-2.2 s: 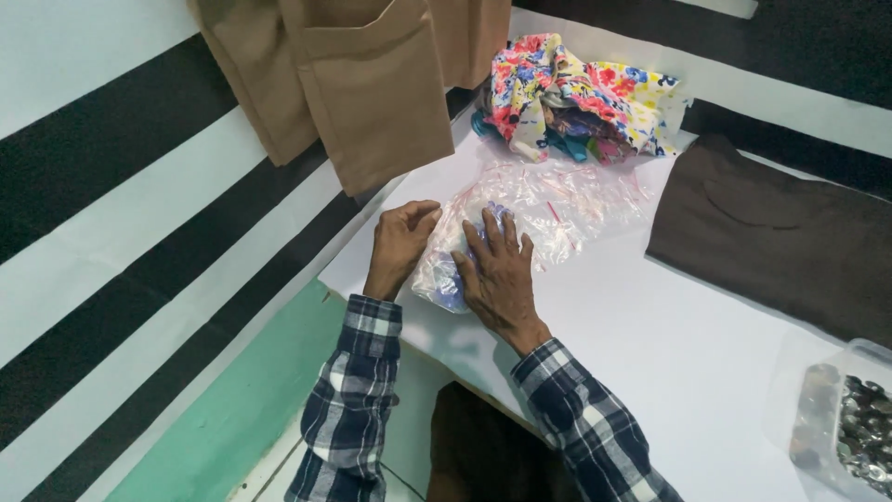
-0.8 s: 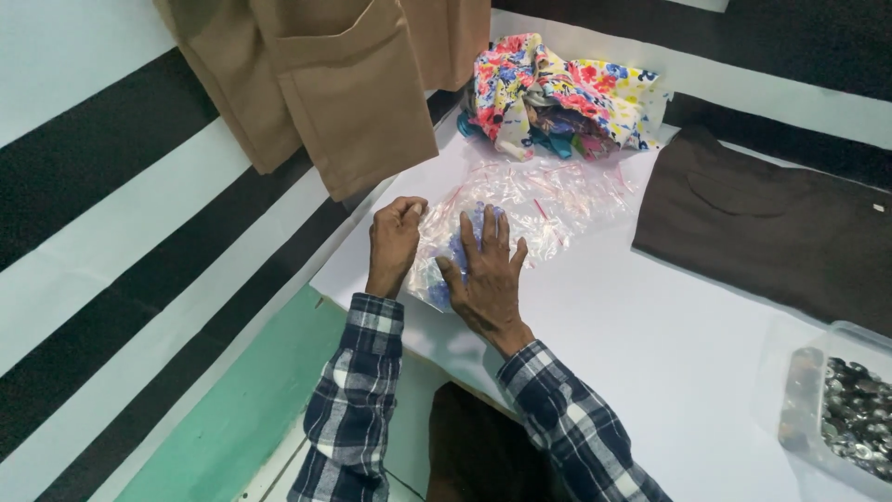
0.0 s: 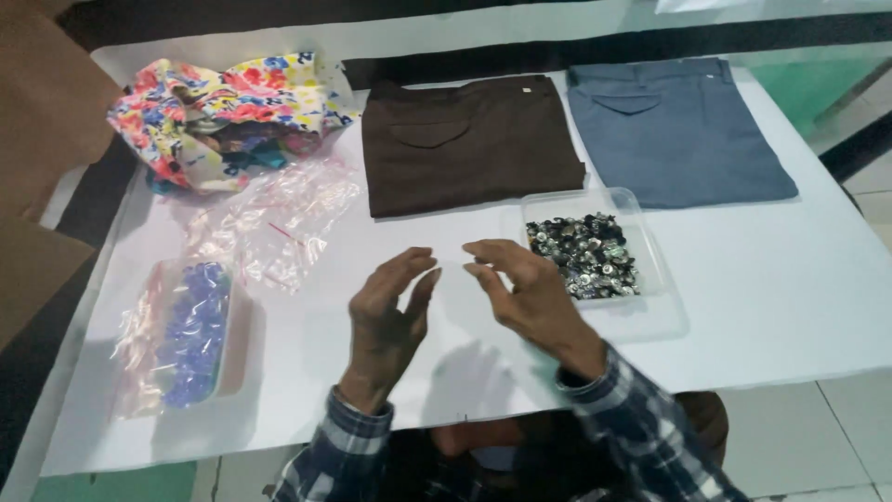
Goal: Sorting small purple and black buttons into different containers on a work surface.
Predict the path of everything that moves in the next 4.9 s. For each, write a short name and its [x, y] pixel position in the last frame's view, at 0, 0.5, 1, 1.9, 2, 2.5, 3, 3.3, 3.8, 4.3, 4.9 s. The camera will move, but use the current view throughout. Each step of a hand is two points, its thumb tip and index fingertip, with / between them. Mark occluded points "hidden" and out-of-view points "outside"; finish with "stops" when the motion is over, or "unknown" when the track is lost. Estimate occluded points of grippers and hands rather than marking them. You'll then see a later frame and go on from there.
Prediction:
left hand: [436, 271]/[437, 262] [552, 269]/[565, 267] [549, 276]/[560, 273] [555, 241]/[568, 230] [551, 241]/[570, 228] [554, 246]/[572, 227] [544, 251]/[564, 222] [555, 244]/[565, 226] [544, 246]/[562, 224] [554, 247]/[558, 252] [578, 229]/[579, 218]
right hand: [468, 269]/[463, 246] [599, 269]/[590, 263] [600, 248]/[588, 249] [591, 248]/[574, 245] [599, 250]/[582, 253] [581, 275]/[572, 268] [575, 243]/[569, 245] [577, 235]/[568, 234] [600, 266]/[582, 261] [595, 241]/[588, 239] [623, 226]/[611, 225]

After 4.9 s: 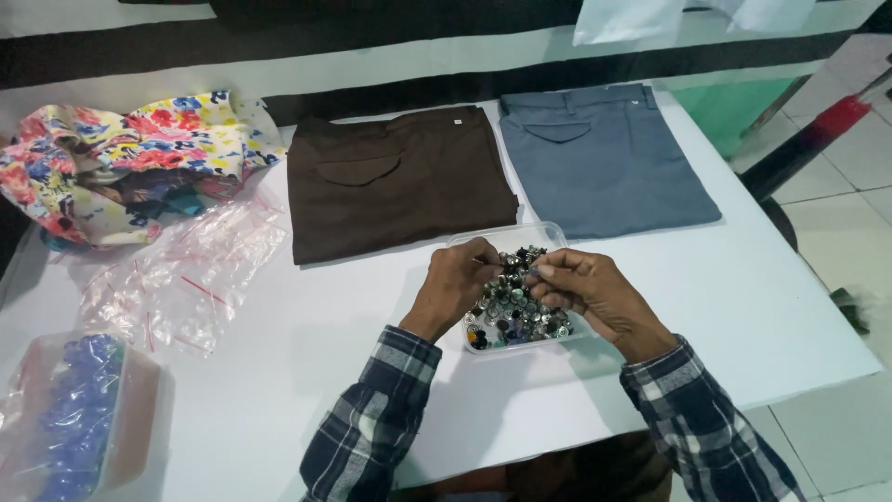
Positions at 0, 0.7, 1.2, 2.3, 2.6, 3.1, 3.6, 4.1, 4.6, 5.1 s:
small cluster of purple buttons: [531, 273] [499, 271] hidden [376, 317] [378, 318] [379, 317] [380, 319] stops
left hand: [500, 272]/[501, 260] [491, 290]/[495, 265] [363, 328]/[364, 318] [368, 338]/[357, 305] [361, 336]/[355, 304] [366, 331]/[358, 305] [367, 329]/[361, 305] [368, 330]/[359, 304] [390, 327]/[383, 313] [481, 320]/[496, 312]
right hand: [540, 270]/[532, 266] [502, 271]/[499, 265] [370, 325]/[367, 319] [384, 330]/[370, 302] [385, 331]/[371, 303] [386, 329]/[370, 305] [386, 330]/[370, 304] [386, 331]/[370, 304] [444, 324]/[432, 310] [533, 339]/[518, 338]

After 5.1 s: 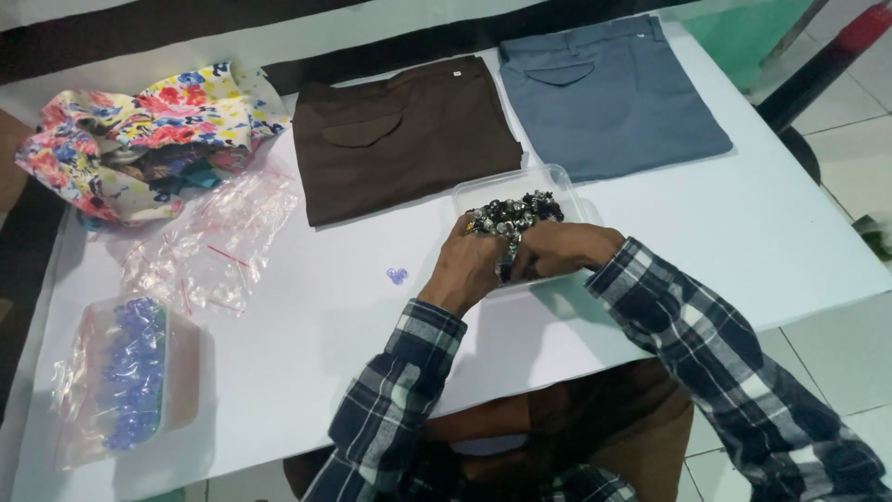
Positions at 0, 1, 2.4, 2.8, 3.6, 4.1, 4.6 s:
small purple button: hidden hidden hidden hidden hidden [514, 204] [386, 293]
small purple button: hidden hidden hidden hidden hidden [525, 202] [412, 307]
left hand: [489, 263]/[504, 255] [493, 255]/[504, 242] [488, 214]/[497, 191] [489, 240]/[504, 225] [504, 231]/[508, 230] [511, 215]/[514, 199] [390, 296]/[382, 286]
right hand: [539, 276]/[525, 277] [523, 240]/[522, 244] [517, 244]/[513, 247] [532, 246]/[528, 248] [531, 229]/[518, 218] [529, 196]/[519, 202] [415, 313]/[407, 302]

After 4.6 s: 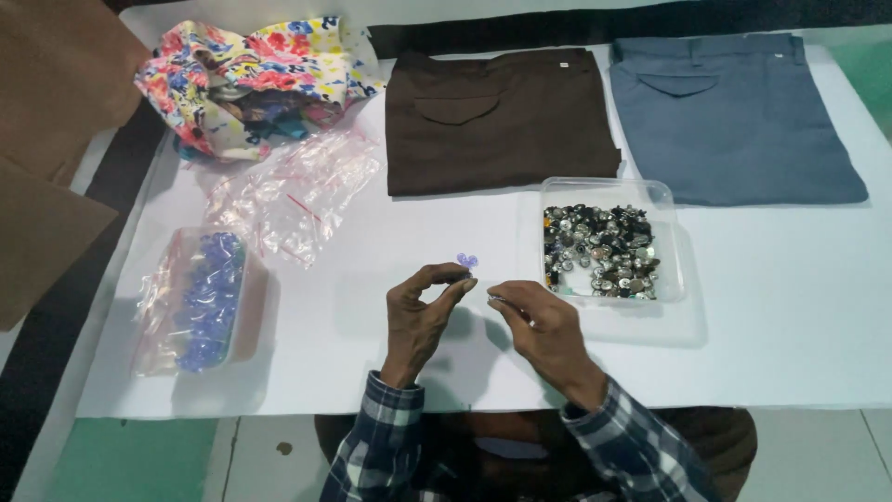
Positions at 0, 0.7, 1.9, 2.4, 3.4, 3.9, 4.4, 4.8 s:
small purple button: [492, 297] [468, 278] [474, 273] hidden hidden hidden hidden hidden
left hand: [473, 281]/[468, 269] [457, 286]/[451, 265] [461, 283]/[450, 259] [526, 273]/[542, 260] [555, 232]/[568, 230] [556, 224]/[572, 226] [559, 218]/[575, 221] [561, 217]/[579, 218]
right hand: [493, 304]/[487, 291] [468, 284]/[472, 257] [472, 284]/[478, 250] [599, 267]/[576, 264] [630, 268]/[613, 275] [636, 261]/[620, 267] [644, 282]/[627, 287] [643, 288]/[626, 294]

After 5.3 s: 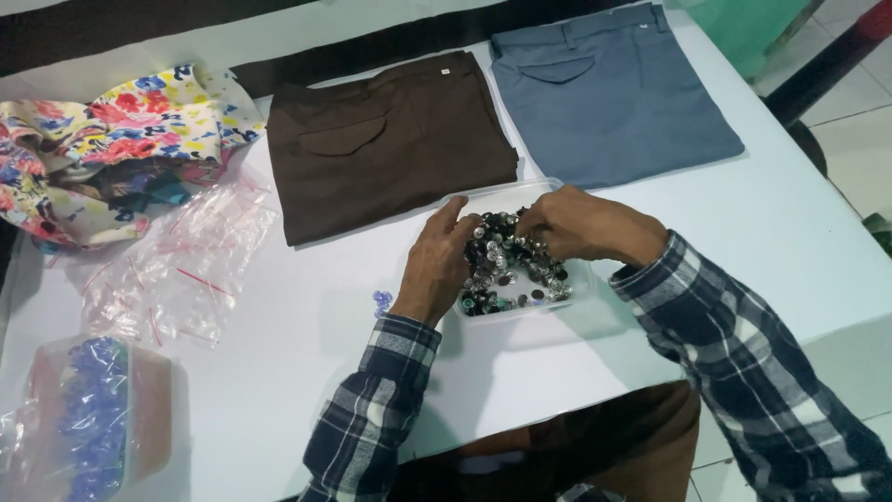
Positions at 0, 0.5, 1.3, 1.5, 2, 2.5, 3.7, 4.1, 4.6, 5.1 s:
left hand: [455, 242]/[477, 223] [448, 243]/[462, 218] [451, 249]/[471, 215] [450, 244]/[472, 217] [451, 239]/[468, 217] [460, 249]/[467, 218] [452, 252]/[468, 218] [457, 255]/[467, 217] [452, 252]/[465, 217] [468, 248]/[476, 246]
right hand: [542, 233]/[520, 240] [508, 250]/[483, 248] [529, 273]/[512, 267] [490, 250]/[477, 232] [501, 255]/[487, 256] [525, 261]/[492, 257] [538, 260]/[510, 265] [538, 256]/[517, 263] [534, 236]/[516, 243] [521, 246]/[509, 239]

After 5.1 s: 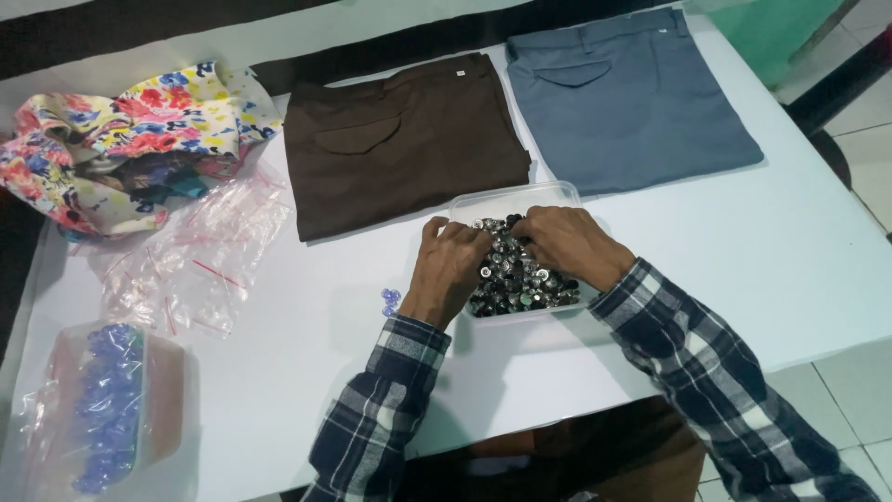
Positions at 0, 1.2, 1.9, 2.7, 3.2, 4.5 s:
left hand: [478, 249]/[486, 248] [473, 266]/[491, 237] [456, 212]/[474, 217] [449, 224]/[470, 227] [447, 223]/[469, 229] [483, 251]/[485, 232]
right hand: [531, 249]/[519, 241] [530, 268]/[501, 268] [514, 297]/[494, 310] [505, 274]/[496, 278] [495, 293]/[495, 292] [498, 246]/[488, 241]

